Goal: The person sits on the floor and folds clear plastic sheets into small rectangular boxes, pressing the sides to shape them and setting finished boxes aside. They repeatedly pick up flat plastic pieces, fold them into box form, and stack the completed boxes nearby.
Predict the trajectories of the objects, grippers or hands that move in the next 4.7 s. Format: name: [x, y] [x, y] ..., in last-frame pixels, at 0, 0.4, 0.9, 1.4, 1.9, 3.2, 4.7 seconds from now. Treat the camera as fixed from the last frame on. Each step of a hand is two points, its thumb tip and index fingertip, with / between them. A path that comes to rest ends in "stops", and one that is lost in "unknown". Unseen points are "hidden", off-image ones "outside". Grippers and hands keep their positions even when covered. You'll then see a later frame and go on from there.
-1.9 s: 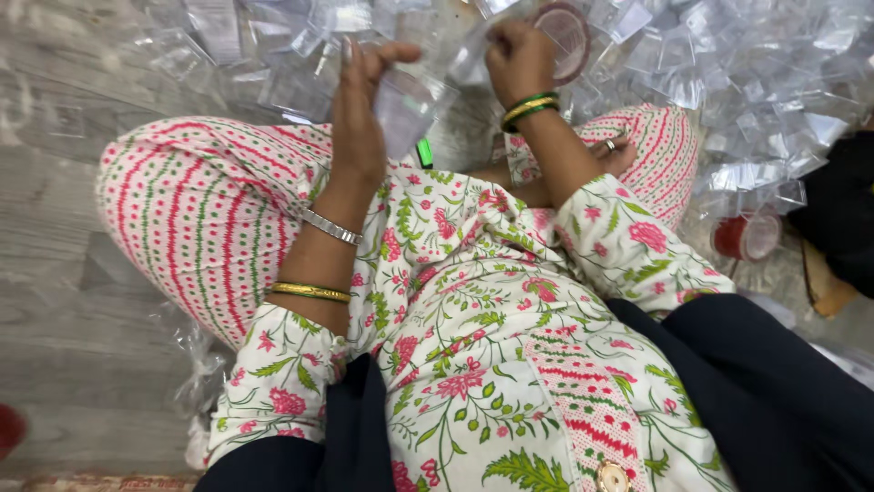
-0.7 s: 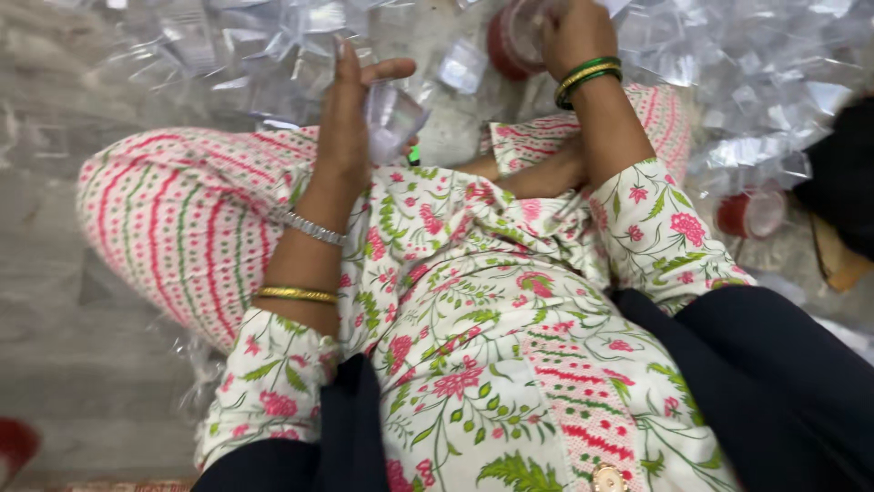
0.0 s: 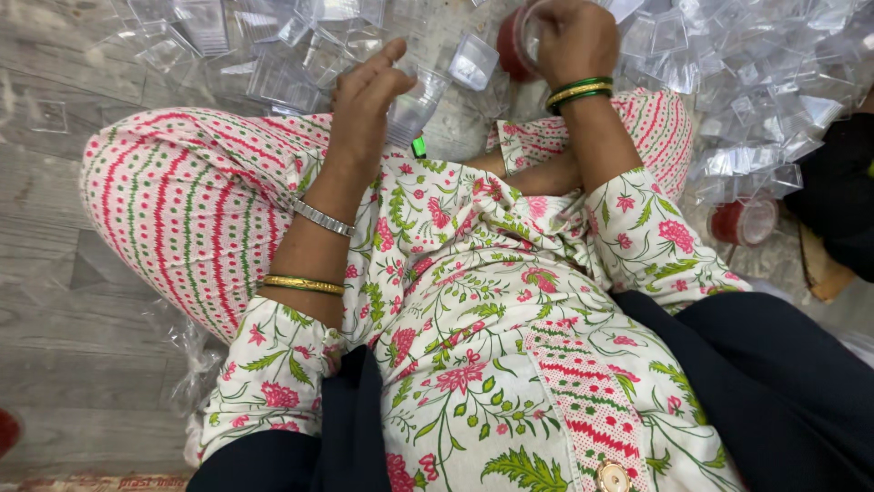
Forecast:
stack of clear plastic boxes: [414, 104] [392, 109] [404, 100] [402, 109] [421, 128] [363, 76] [407, 127]
left hand: [396, 75]/[404, 47] [389, 73]/[399, 58] [436, 102]/[413, 51] [412, 69]/[403, 68] [421, 76]/[434, 77] [327, 30]/[336, 23] [403, 79]/[404, 84]
right hand: [535, 19]/[531, 6] [463, 73]/[459, 61] [457, 63]/[445, 75] [475, 62]/[470, 51] [478, 107]/[455, 93] outside [477, 78]/[472, 68]

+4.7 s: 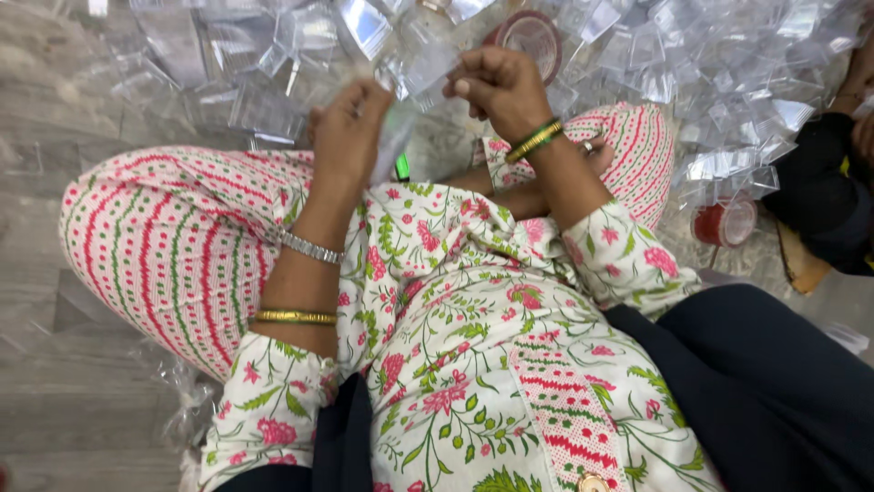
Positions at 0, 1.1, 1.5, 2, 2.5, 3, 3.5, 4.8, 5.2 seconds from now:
stack of clear plastic boxes: [391, 139] [384, 114] [407, 118] [415, 121] [336, 89] [274, 79] [257, 73] [258, 71] [252, 94]
clear plastic box: hidden [453, 33] [462, 57] hidden hidden hidden hidden hidden hidden
left hand: [384, 92]/[385, 97] [377, 67]/[371, 50] [421, 104]/[403, 60] [430, 125]/[408, 55] [302, 60]/[281, 18] [229, 65]/[192, 36] [213, 68]/[166, 29] [217, 61]/[172, 24] [210, 84]/[167, 51]
right hand: [457, 88]/[452, 78] [462, 31]/[457, 10] [473, 57]/[470, 22] [440, 76]/[427, 66] [429, 118]/[428, 101] [432, 40]/[434, 34] [376, 78]/[388, 64] [425, 39]/[421, 24] [541, 27]/[544, 15]

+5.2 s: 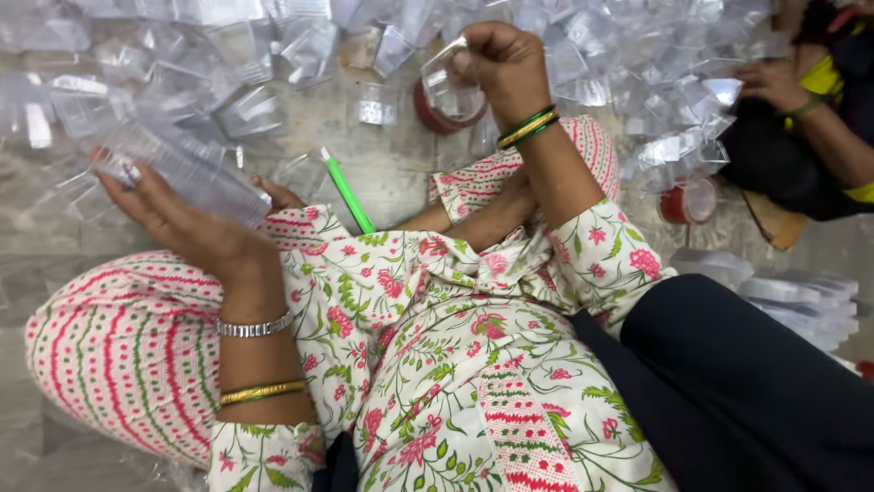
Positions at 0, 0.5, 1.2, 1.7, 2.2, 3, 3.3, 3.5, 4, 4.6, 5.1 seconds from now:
stack of clear plastic boxes: [188, 175] [196, 162] [197, 151] [191, 158] [195, 158] [201, 155] [187, 151] [184, 149] [191, 146] [188, 153] [348, 161]
clear plastic box: hidden hidden [368, 132] [417, 103] [422, 83] [399, 50] hidden hidden hidden hidden hidden
left hand: [141, 175]/[95, 152] [144, 165]/[102, 149] [140, 151]/[98, 137] [141, 166]/[97, 141] [148, 165]/[107, 141] [160, 160]/[127, 133] [141, 154]/[95, 133] [139, 151]/[91, 131] [137, 146]/[93, 125] [135, 159]/[96, 137] [352, 151]/[320, 109]
right hand: [461, 54]/[461, 42] [382, 121]/[388, 120] [376, 111]/[380, 96] [430, 100]/[428, 82] [435, 80]/[435, 59] [408, 48]/[407, 35] [373, 75]/[355, 56] [291, 118]/[284, 101] [282, 152]/[263, 125] [405, 87]/[394, 77] [381, 74]/[377, 81]

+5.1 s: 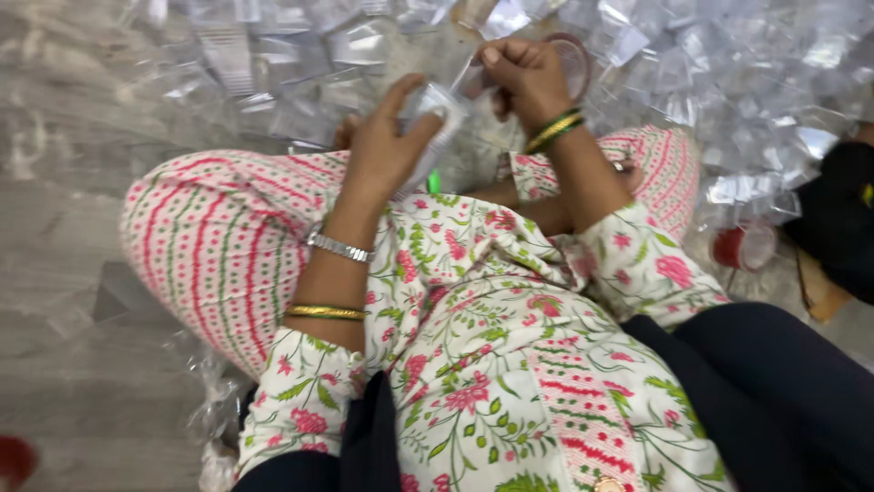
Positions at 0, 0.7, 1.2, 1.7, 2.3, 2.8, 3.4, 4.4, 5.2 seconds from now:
stack of clear plastic boxes: [426, 130] [366, 66] [341, 82] [389, 117] [432, 149] [486, 126] [671, 158] hidden hidden
red tape roll: [564, 66] [564, 66] [564, 66] [564, 66] [564, 66] [564, 66] [564, 66] [564, 66] [530, 140]
left hand: [435, 121]/[414, 74] [325, 56]/[317, 20] [298, 71]/[288, 38] [357, 91]/[374, 72] [415, 115]/[436, 85] [356, 89]/[426, 110] [329, 105]/[367, 108] [332, 128]/[344, 124] [364, 122]/[370, 113]
right hand: [480, 56]/[473, 61] [381, 100]/[370, 94] [498, 82]/[520, 51] [541, 108]/[550, 112] [475, 158]/[486, 92] [550, 151]/[495, 74] [733, 210]/[680, 154] [713, 244]/[682, 233] [494, 167]/[505, 161]

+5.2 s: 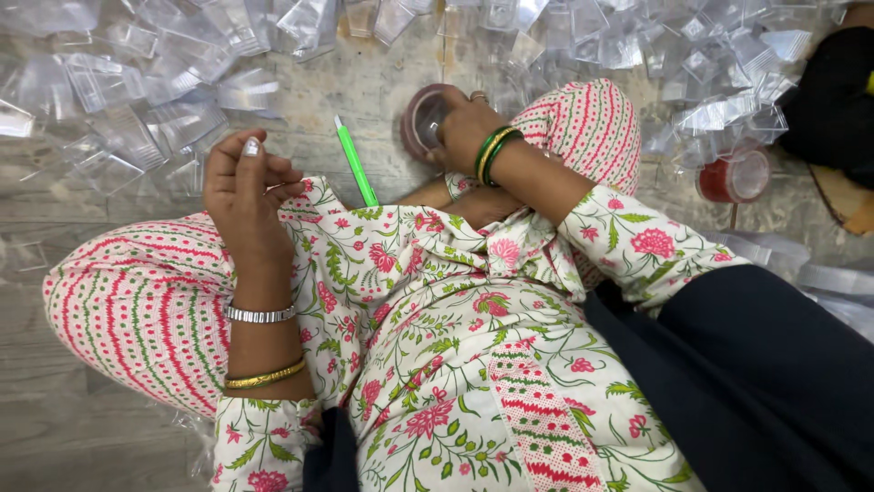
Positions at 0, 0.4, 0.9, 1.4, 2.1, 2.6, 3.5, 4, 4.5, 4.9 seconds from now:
red tape roll: [433, 120] [470, 92] [459, 97] stops
green cutter knife: [355, 163] [355, 163] [355, 163] [324, 145] [347, 196] stops
short stack of clear plastic boxes: hidden hidden hidden hidden [325, 138] [347, 154] [273, 162] [306, 186] [284, 167] [286, 160]
left hand: [249, 145]/[258, 135] [242, 142]/[252, 133] [291, 116]/[297, 117] [398, 188]/[382, 165] [347, 150]/[320, 116] [378, 178]/[351, 112] [252, 116]/[257, 128] [297, 132]/[318, 144] [248, 113]/[275, 126] [247, 111]/[269, 112]
right hand: [432, 155]/[446, 145] [468, 119]/[493, 101] unknown

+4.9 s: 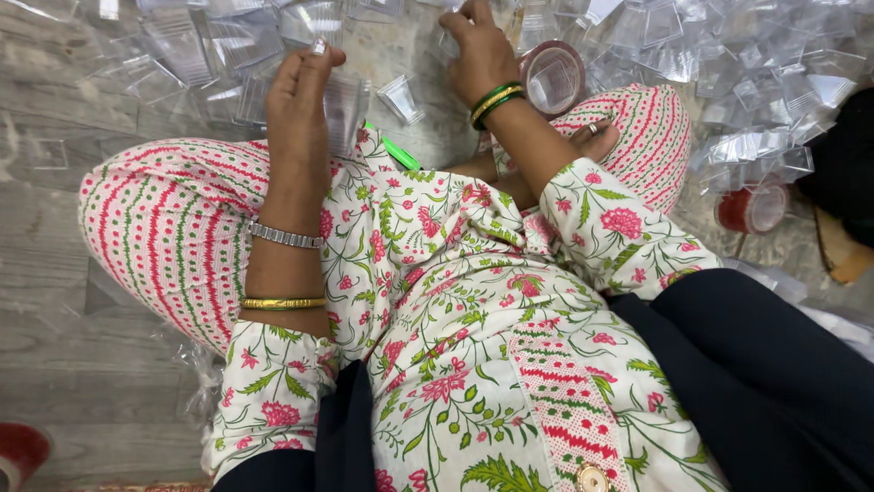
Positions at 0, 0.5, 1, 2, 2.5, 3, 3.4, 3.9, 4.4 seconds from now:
short stack of clear plastic boxes: [344, 112] [346, 112] [353, 120] [366, 149] [362, 147] [362, 147] [359, 156] [366, 152] [364, 160]
left hand: [319, 54]/[337, 60] [321, 51]/[338, 60] [343, 63]/[354, 78] [376, 91]/[391, 105] [371, 96]/[385, 113] [368, 96]/[379, 111] [364, 101]/[375, 114] [380, 104]/[389, 122] [388, 110]/[389, 125]
right hand: [453, 54]/[441, 22] [445, 56]/[436, 22] [413, 97]/[407, 81] [452, 105]/[449, 94] [463, 101]/[466, 100] [517, 80]/[518, 72] [573, 75]/[575, 69] [488, 76]/[477, 67] [448, 112]/[445, 104]

